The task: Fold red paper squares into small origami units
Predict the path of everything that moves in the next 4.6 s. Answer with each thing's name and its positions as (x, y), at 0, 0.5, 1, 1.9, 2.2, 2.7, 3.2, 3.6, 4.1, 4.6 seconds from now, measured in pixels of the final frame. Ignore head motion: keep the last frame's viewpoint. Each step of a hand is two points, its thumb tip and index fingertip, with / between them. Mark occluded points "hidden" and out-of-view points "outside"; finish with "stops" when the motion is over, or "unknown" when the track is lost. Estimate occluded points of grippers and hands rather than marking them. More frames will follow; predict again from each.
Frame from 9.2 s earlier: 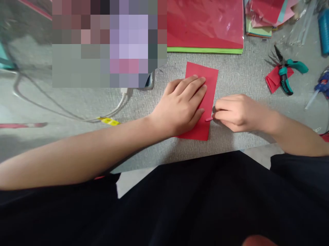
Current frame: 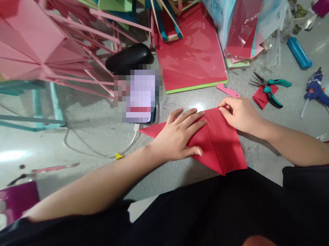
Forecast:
red paper sheet: (205, 139) (205, 139) (202, 137) (202, 137) (203, 133) (201, 133) (200, 131) stops
left hand: (206, 156)/(207, 122) (205, 155)/(206, 120) (205, 156)/(204, 119) (206, 152)/(204, 118) (202, 137)/(203, 118) (201, 135)/(205, 122) (203, 140)/(205, 121) (204, 140)/(206, 122) (204, 137)/(206, 121) (203, 136)/(206, 122)
right hand: (220, 108)/(218, 112) (221, 107)/(218, 109) (221, 106)/(222, 110) (221, 108)/(217, 102) (221, 108)/(215, 94) (220, 108)/(217, 109) (219, 109)/(216, 109) (220, 109)/(216, 112) (221, 110)/(218, 113) (218, 112)/(217, 110)

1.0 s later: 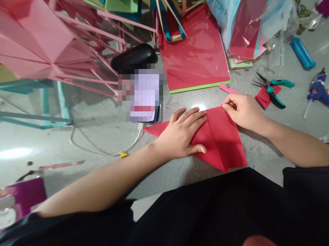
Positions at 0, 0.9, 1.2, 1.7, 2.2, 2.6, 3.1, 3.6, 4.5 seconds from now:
red paper sheet: (205, 137) (205, 137) (205, 133) (203, 133) (202, 130) (203, 131) (204, 131) (204, 130) (205, 129)
left hand: (207, 155)/(207, 119) (209, 152)/(207, 118) (204, 137)/(205, 118) (203, 135)/(208, 122) (205, 139)/(207, 121) (206, 139)/(208, 122) (206, 137)/(208, 121) (205, 136)/(208, 122) (210, 148)/(211, 128)
right hand: (223, 106)/(224, 110) (223, 108)/(219, 102) (223, 109)/(217, 95) (223, 108)/(219, 109) (221, 109)/(218, 110) (223, 110)/(219, 112) (224, 110)/(220, 113) (220, 112)/(220, 110) (219, 110)/(220, 109)

